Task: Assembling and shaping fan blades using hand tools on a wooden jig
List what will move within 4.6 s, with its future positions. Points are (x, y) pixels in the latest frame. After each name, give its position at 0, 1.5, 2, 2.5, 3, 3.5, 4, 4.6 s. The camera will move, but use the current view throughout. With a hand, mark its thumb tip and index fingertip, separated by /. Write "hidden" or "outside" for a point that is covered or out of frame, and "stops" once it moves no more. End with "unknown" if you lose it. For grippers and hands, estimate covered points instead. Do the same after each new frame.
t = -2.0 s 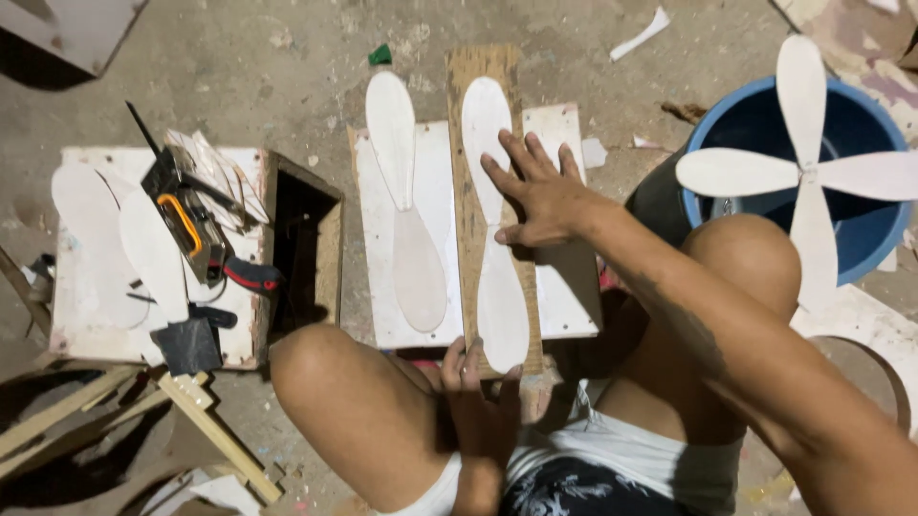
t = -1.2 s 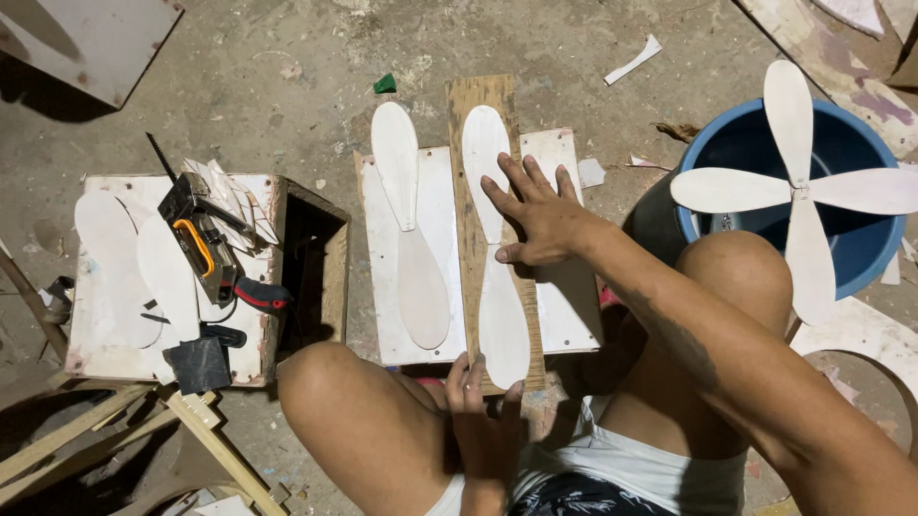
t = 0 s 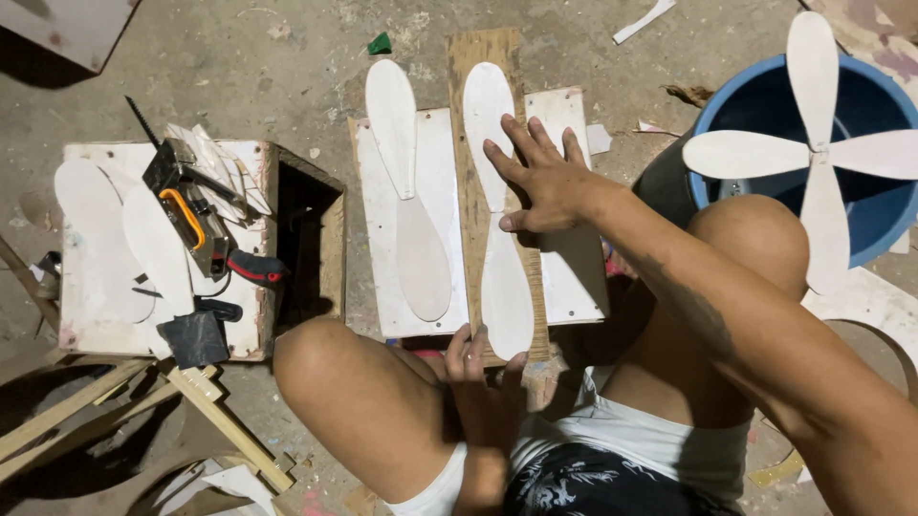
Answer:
metal staple gun with orange grip: (186, 215) (186, 215) (186, 215) (186, 215) (186, 215) (167, 181) (123, 181) (361, 307)
left hand: (521, 356)/(486, 330) (520, 357)/(489, 330) (521, 356)/(489, 330) (519, 357)/(490, 329) (497, 377)/(455, 348) (236, 170)/(166, 187) (136, 202)/(88, 203) (384, 364)/(309, 300)

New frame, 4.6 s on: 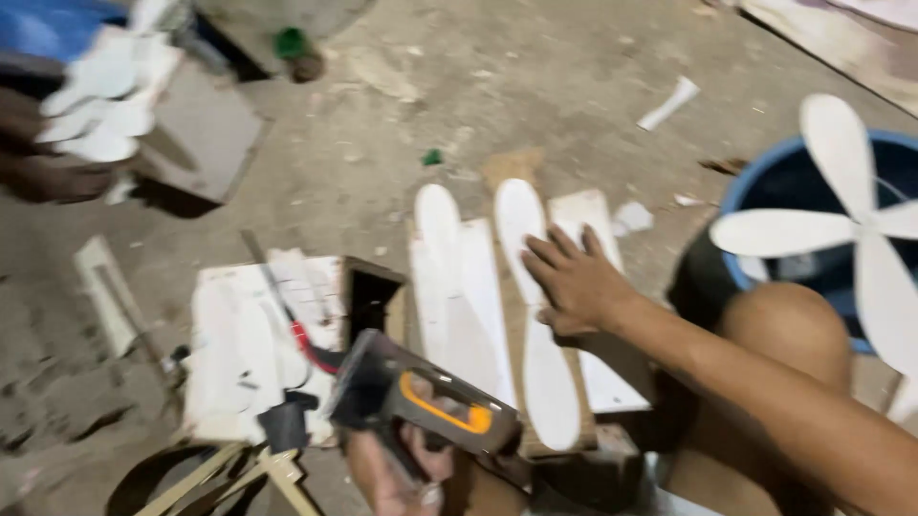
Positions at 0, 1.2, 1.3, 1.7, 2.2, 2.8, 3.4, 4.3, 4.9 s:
metal staple gun with orange grip: (419, 404) (478, 333) (463, 340) (488, 323) (501, 324) (502, 325) (505, 327) (507, 327) (495, 342)
left hand: (436, 462)/(376, 401) (482, 316)/(491, 313) (467, 328)/(478, 318) (498, 335)/(507, 301) (471, 333)/(522, 295) (465, 333)/(518, 299) (469, 332)/(520, 299) (505, 339)/(515, 303) (501, 348)/(494, 315)
right hand: (538, 317)/(521, 255) (545, 324)/(531, 257) (549, 323)/(532, 257) (549, 325)/(527, 256) (546, 320)/(530, 255) (545, 320)/(527, 257) (546, 329)/(529, 258) (551, 327)/(529, 256) (564, 289)/(547, 247)

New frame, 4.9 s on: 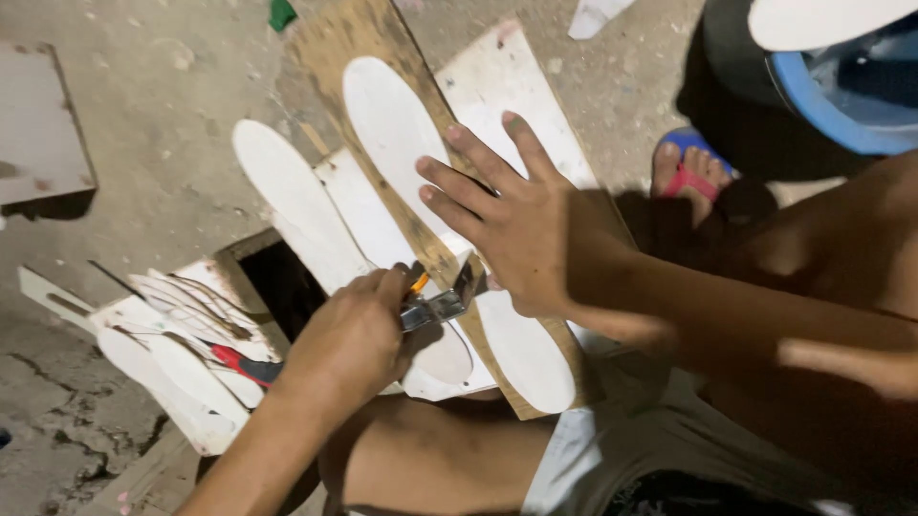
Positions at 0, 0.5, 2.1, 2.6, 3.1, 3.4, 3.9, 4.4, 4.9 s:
metal staple gun with orange grip: (435, 298) (437, 301) (428, 308) (437, 314) (430, 306) (376, 338) (313, 320) outside (224, 507)
left hand: (432, 331)/(410, 287) (418, 334)/(396, 305) (416, 345)/(396, 320) (402, 341)/(401, 306) (402, 340)/(388, 320) (331, 394)/(342, 379) (308, 389)/(304, 352) outside outside
right hand: (483, 238)/(438, 173) (495, 252)/(422, 189) (488, 291)/(421, 196) (533, 174)/(507, 133) (496, 270)/(422, 202) (485, 301)/(419, 200) (481, 287)/(416, 194) (476, 278)/(424, 198) (472, 273)/(432, 191)

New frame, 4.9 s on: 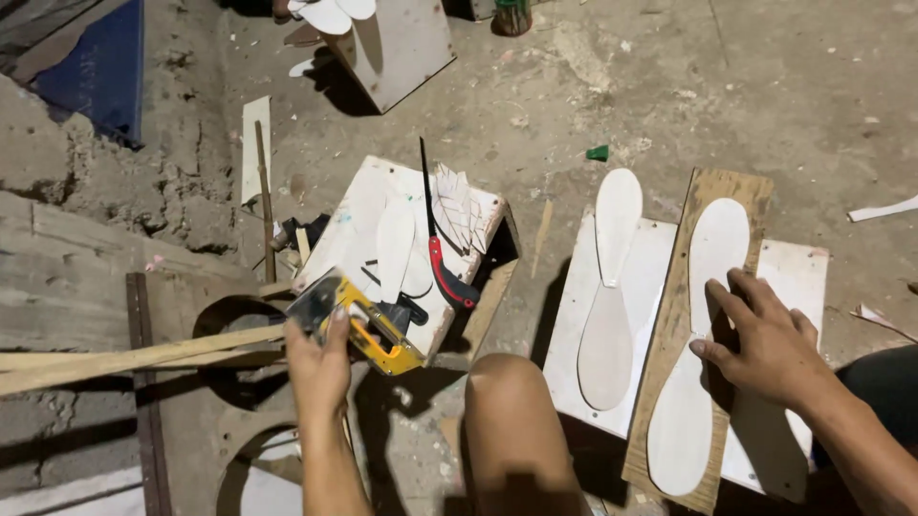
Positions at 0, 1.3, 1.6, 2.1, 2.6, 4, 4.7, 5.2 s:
metal staple gun with orange grip: (356, 324) (334, 277) stops
small saw with red and black handle: (435, 249) (435, 249) (438, 243) (414, 227) (554, 367) (549, 373) (605, 393) (612, 376)
white two-blade fan piece: (699, 337) (699, 337) (699, 337) (699, 337) (699, 337) (696, 333) (715, 341) (722, 338)
left hand: (339, 310)/(296, 313) (401, 256)/(398, 241) (452, 263)/(431, 254) (432, 253)/(409, 245) (547, 382)/(552, 347) (545, 378)/(549, 370) (596, 400)/(621, 377) (587, 393)/(616, 373)
right hand: (697, 345)/(714, 285) (764, 351)/(799, 304) (765, 378)/(792, 333) (774, 386)/(802, 350) (665, 413)/(743, 366) (636, 422)/(717, 371) (655, 439)/(734, 382) (663, 428)/(739, 378)

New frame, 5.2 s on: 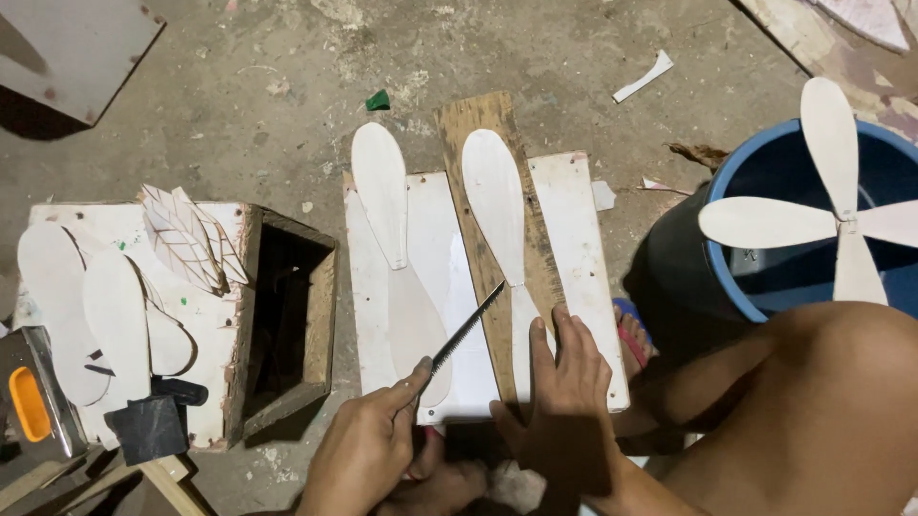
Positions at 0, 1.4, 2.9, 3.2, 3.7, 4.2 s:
small saw with red and black handle: (427, 373) (472, 361) (474, 335) (463, 338) (483, 337) (490, 333)
left hand: (402, 410)/(429, 368) (469, 379)/(487, 335) (462, 365)/(474, 323) (459, 356)/(475, 328) (469, 378)/(492, 338) (472, 387)/(493, 332)
right hand: (490, 407)/(537, 326) (537, 323)/(511, 245) (540, 325)/(520, 225) (536, 329)/(517, 227) (543, 326)/(520, 233) (542, 327)/(519, 234)

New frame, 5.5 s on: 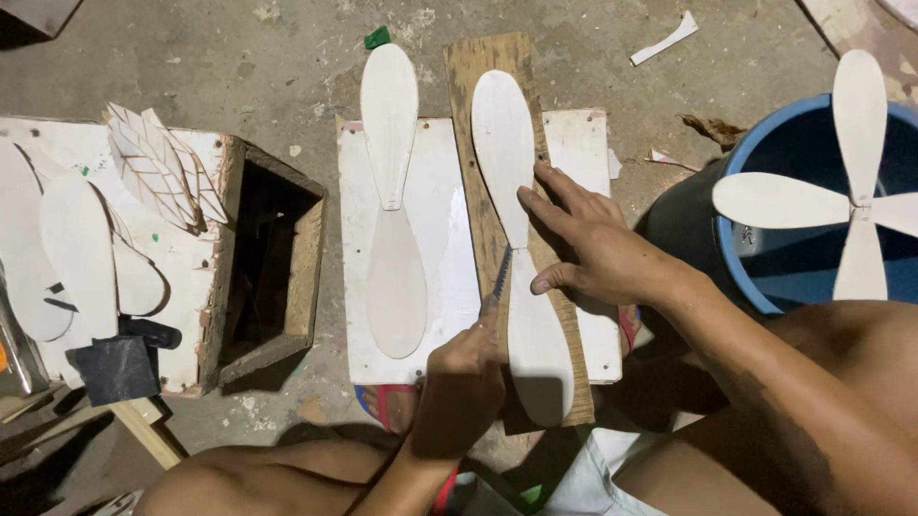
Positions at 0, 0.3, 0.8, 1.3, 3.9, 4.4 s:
small saw with red and black handle: (488, 308) (487, 313) (487, 307) (485, 301) (381, 472) (449, 327)
white two-blade fan piece: (519, 248) (520, 249) (520, 248) (520, 246) (533, 240) (533, 233)
left hand: (482, 341)/(498, 303) (488, 333)/(499, 306) (485, 328)/(496, 300) (473, 342)/(490, 295) (419, 442)/(409, 412) (480, 311)/(479, 301)
right hand: (534, 294)/(522, 192) (535, 292)/(520, 189) (535, 291)/(522, 189) (534, 290)/(521, 186) (527, 327)/(553, 274) (546, 328)/(549, 299)

